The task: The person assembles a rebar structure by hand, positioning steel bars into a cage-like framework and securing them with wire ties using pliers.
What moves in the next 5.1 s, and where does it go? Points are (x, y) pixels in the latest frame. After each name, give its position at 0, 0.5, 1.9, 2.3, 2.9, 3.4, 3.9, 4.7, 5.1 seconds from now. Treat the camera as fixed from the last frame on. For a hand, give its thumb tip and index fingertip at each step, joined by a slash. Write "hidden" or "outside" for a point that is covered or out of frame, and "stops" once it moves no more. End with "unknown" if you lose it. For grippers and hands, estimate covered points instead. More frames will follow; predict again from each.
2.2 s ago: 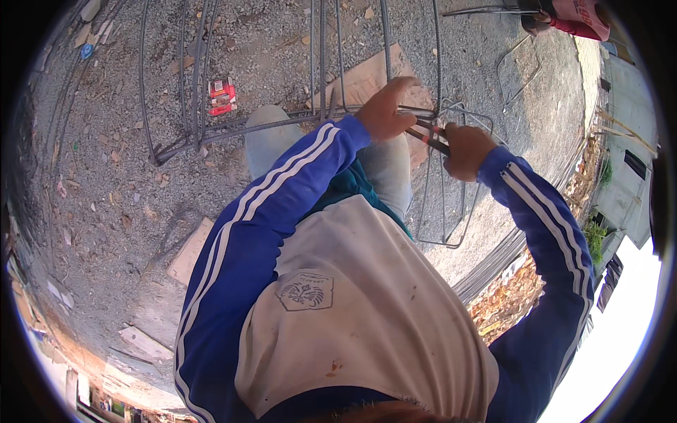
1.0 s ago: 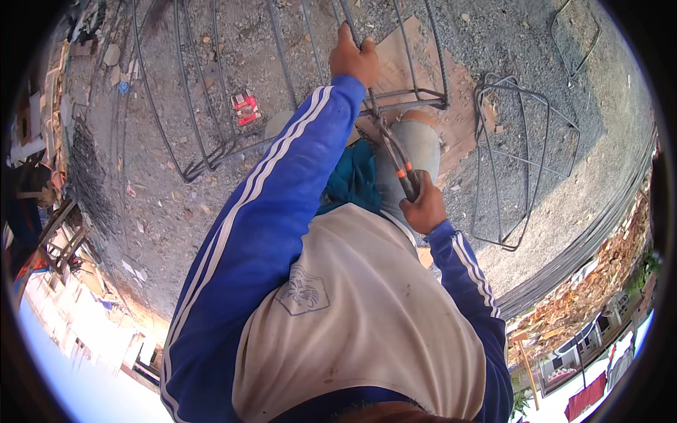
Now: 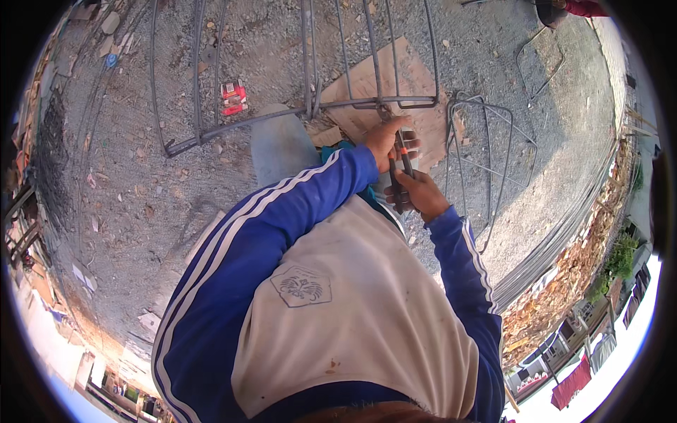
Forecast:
left hand: (406, 115)/(408, 128) (384, 117)/(389, 124) (400, 113)/(411, 124) (406, 114)/(410, 129) (407, 125)/(405, 140) (398, 120)/(405, 130) (391, 120)/(389, 131) (378, 116)/(383, 122) (376, 119)/(371, 117)
right hand: (397, 169)/(392, 178) (417, 190)/(423, 170) (402, 176)/(398, 182) (411, 174)/(419, 168) (388, 184)/(386, 189) (398, 182)/(384, 191) (402, 176)/(386, 173) (405, 170)/(382, 163) (380, 166)/(371, 166)

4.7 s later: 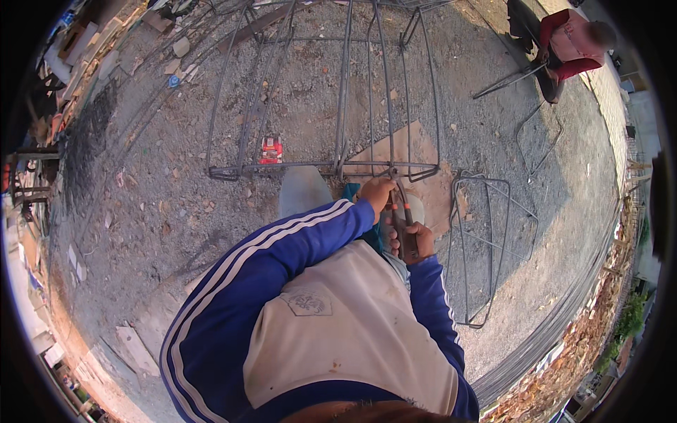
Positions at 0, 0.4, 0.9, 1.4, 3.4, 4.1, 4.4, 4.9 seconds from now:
pliers with orange-banded handles: (401, 209) (394, 206) (393, 205) (396, 206) (408, 137) stops
thin tie wire: hidden hidden hidden hidden (357, 182) (348, 177) (353, 170) (367, 165)
left hand: (390, 181)/(394, 188) (389, 183)/(385, 183) (392, 182)/(385, 184) (389, 182)/(390, 185) (341, 163)/(345, 164) (345, 190)/(340, 191) (349, 177)/(338, 176) (346, 130)/(346, 141)
right hand: (409, 223)/(390, 219) (388, 221)/(381, 223) (385, 221)/(383, 217) (387, 224)/(392, 218) (365, 184)/(363, 183) (366, 160)/(368, 161) (372, 161)/(374, 161) (376, 168)/(372, 163)

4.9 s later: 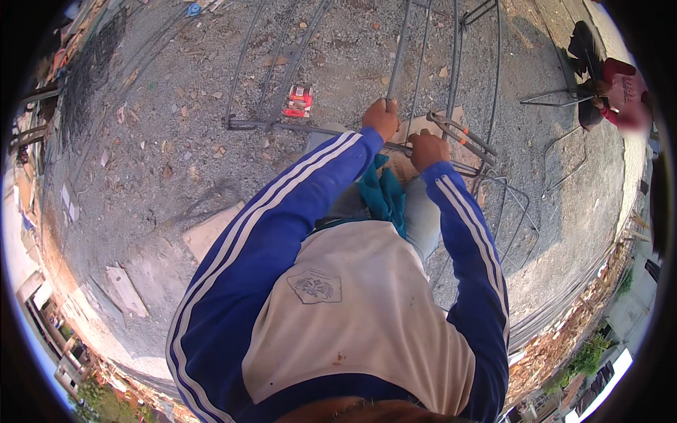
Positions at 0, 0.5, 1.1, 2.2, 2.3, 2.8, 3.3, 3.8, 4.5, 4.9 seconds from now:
rectangular rebar hoop: (400, 58) (405, 41) (406, 36) (394, 30) (393, 31) (399, 34) (403, 42) stops
rectangular rebar hoop: (299, 53) (299, 53) (299, 53) (299, 53) (299, 53) (299, 53) (318, 27) (310, 23) (329, 27) (336, 31)
thin tie wire: (407, 145) (406, 144) (406, 141) (401, 135) (402, 138) (397, 135) (404, 137) (402, 135) (401, 138) (406, 139)
left hand: (394, 102)/(391, 113) (397, 106)/(387, 113) (393, 106)/(383, 111) (381, 87)/(381, 102) (379, 87)/(381, 102) (382, 85)/(380, 102) (307, 60)/(294, 63) (292, 64)/(291, 76) (320, 71)/(324, 84) (344, 68)/(327, 57)

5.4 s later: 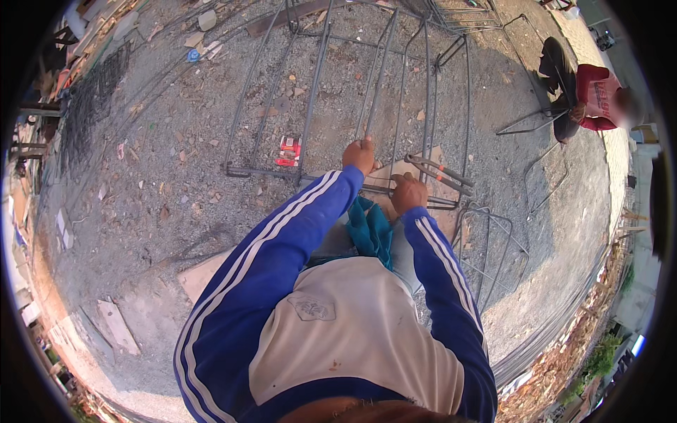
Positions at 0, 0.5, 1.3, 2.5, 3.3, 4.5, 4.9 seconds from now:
rectangular rebar hoop: (378, 87) (373, 82) (367, 97) (365, 123) stops
thin tie wire: (383, 179) (381, 180) (378, 174) (357, 190) (360, 189) (358, 191) (354, 191)
left hand: (367, 137)/(372, 152) (364, 137)/(368, 152) (360, 145)/(354, 152) (351, 208)/(349, 207) (359, 199)/(360, 204) (357, 202)/(357, 206) (354, 192)/(357, 198)
right hand: (401, 188)/(396, 180) (399, 189)/(394, 179) (396, 182)/(389, 173) (369, 180)/(374, 177) (365, 178)/(370, 177) (364, 178)/(371, 177) (350, 193)/(366, 185)

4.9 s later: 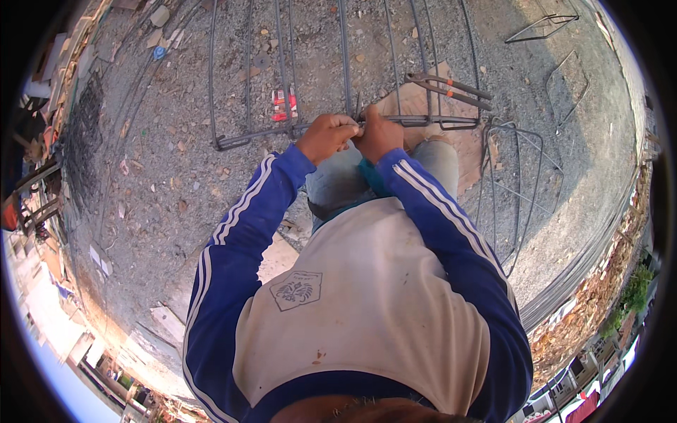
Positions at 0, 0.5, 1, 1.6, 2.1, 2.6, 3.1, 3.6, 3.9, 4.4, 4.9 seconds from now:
pliers with orange-banded handles: (449, 88) (449, 88) (449, 88) (449, 88) (449, 88) (449, 88) (449, 88) (449, 88) (441, 86) (445, 88) (401, 148)
thin tie wire: (358, 127) (348, 116) (349, 116) (353, 121) (354, 133) (354, 127) (354, 131) (357, 125) stops
left hand: (354, 129)/(360, 135) (336, 111)/(333, 111) (345, 115)/(338, 112) (365, 99)/(356, 123) (363, 119)/(353, 127) (369, 109)/(352, 129) (373, 100)/(355, 110) (353, 68)/(363, 81) (351, 68)/(363, 80) (355, 66)/(365, 79) (363, 66)/(372, 78)
right hand: (353, 130)/(369, 118) (351, 128)/(368, 120) (348, 123)/(365, 120) (353, 125)/(372, 120) (357, 153)/(363, 148) (356, 132)/(363, 131) (353, 145)/(353, 150) (434, 97)/(435, 72) (441, 89)/(441, 72) (461, 110)/(460, 87) (404, 166)/(411, 165)

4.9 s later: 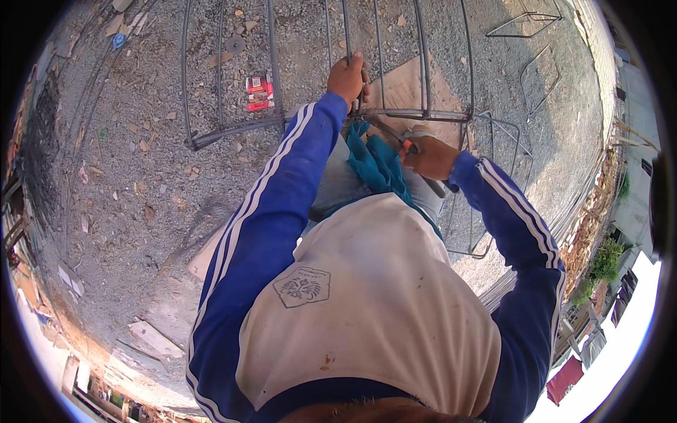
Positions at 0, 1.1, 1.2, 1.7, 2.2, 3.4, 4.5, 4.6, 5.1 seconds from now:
pliers with orange-banded handles: (403, 144) (398, 124) (396, 126) (388, 148) (377, 165) (399, 159) (385, 158) (383, 159) (373, 154)
thin tie wire: (354, 118) (354, 117) (354, 117) (353, 114) (353, 117) hidden (360, 119) (360, 118) (342, 110)
left hand: (359, 54)/(365, 67) (359, 52)/(369, 66) (359, 52)/(367, 65) (356, 50)/(365, 63) (357, 51)/(366, 64) (408, 150)/(412, 129) (361, 128)/(355, 120) (358, 127)/(355, 118) (347, 117)/(344, 104)
right hand: (402, 161)/(407, 158) (419, 136)/(420, 112) (416, 134)/(415, 108) (406, 161)/(408, 149) (377, 189)/(374, 188) (413, 173)/(419, 139) (393, 188)/(398, 178) (391, 187)/(395, 176) (374, 173)/(379, 161)

